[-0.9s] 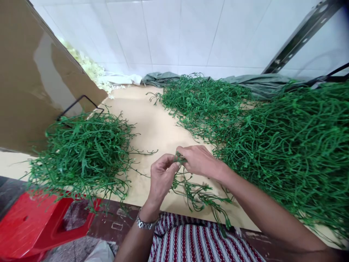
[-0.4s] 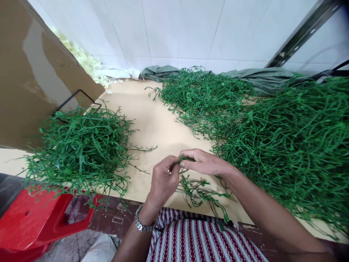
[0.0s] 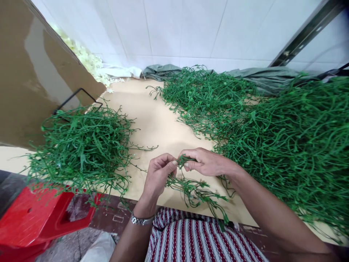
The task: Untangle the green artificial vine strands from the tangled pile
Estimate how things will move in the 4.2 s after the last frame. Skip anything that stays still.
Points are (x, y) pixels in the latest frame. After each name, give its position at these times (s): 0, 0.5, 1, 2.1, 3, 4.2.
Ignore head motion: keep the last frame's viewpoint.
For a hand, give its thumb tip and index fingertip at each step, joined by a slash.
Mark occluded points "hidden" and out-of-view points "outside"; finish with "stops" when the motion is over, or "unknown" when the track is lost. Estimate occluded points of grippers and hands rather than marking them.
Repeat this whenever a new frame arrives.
left hand: (179, 161)/(177, 166) (177, 163)/(178, 164) (180, 164)/(176, 167) (181, 169)/(177, 171) (186, 165)/(177, 173) (178, 157)/(179, 160)
right hand: (186, 166)/(184, 169) (185, 164)/(190, 167) (184, 166)/(187, 174) (184, 164)/(191, 167) (187, 164)/(184, 165) (190, 161)/(185, 160)

